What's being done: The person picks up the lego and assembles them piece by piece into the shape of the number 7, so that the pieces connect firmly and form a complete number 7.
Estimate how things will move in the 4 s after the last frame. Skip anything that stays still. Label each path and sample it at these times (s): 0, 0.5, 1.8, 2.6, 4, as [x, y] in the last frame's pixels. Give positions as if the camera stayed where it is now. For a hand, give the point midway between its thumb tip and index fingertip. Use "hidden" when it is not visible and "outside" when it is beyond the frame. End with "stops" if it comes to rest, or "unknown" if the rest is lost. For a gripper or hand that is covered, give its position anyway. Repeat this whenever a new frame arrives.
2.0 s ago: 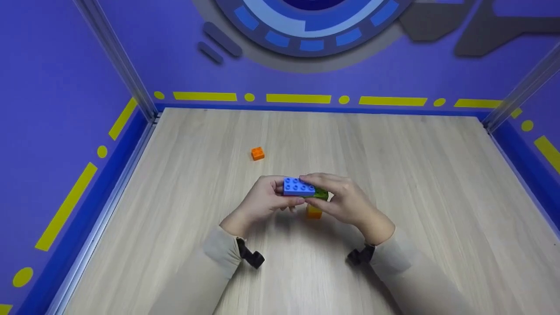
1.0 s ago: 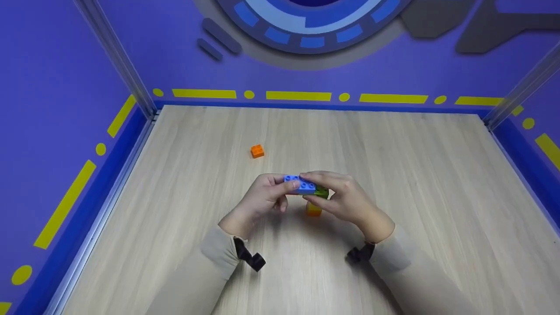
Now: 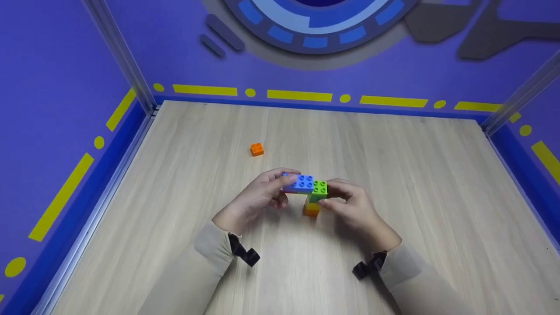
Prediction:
small orange square lego brick: [256, 150] [256, 150] [259, 150] [281, 137] [327, 176]
left hand: [300, 178] [264, 148] [259, 151] [280, 139] [324, 177]

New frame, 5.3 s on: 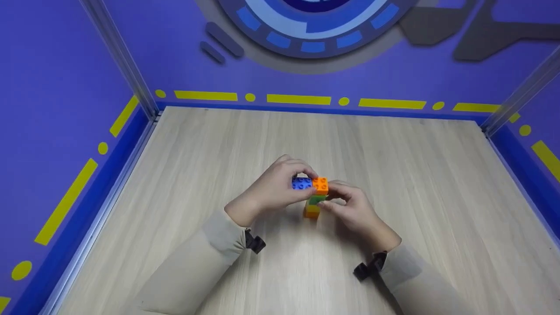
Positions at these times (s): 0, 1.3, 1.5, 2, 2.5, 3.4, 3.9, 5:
small orange square lego brick: [320, 186] [320, 185] [320, 185] [319, 185] [319, 185] [321, 186] [324, 179] [320, 152]
multicolored 7-shaped lego assembly: [313, 199] [314, 199] [315, 199] [314, 199] [314, 198] [314, 198] [316, 193] [317, 170]
left hand: [320, 188] [325, 189] [326, 189] [321, 187] [297, 193] [298, 192] [301, 185] [292, 159]
right hand: [321, 198] [321, 199] [321, 198] [321, 199] [321, 198] [321, 198] [323, 193] [326, 165]

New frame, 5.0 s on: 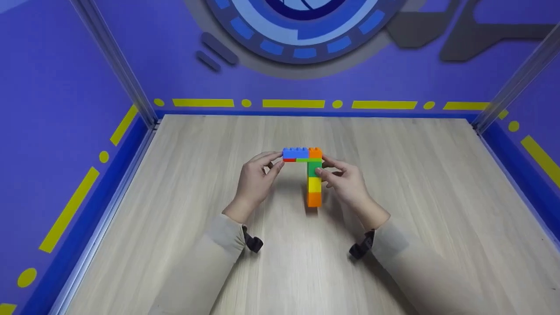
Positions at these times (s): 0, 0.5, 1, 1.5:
right hand: [321, 165] [322, 170] [318, 170] [319, 176]

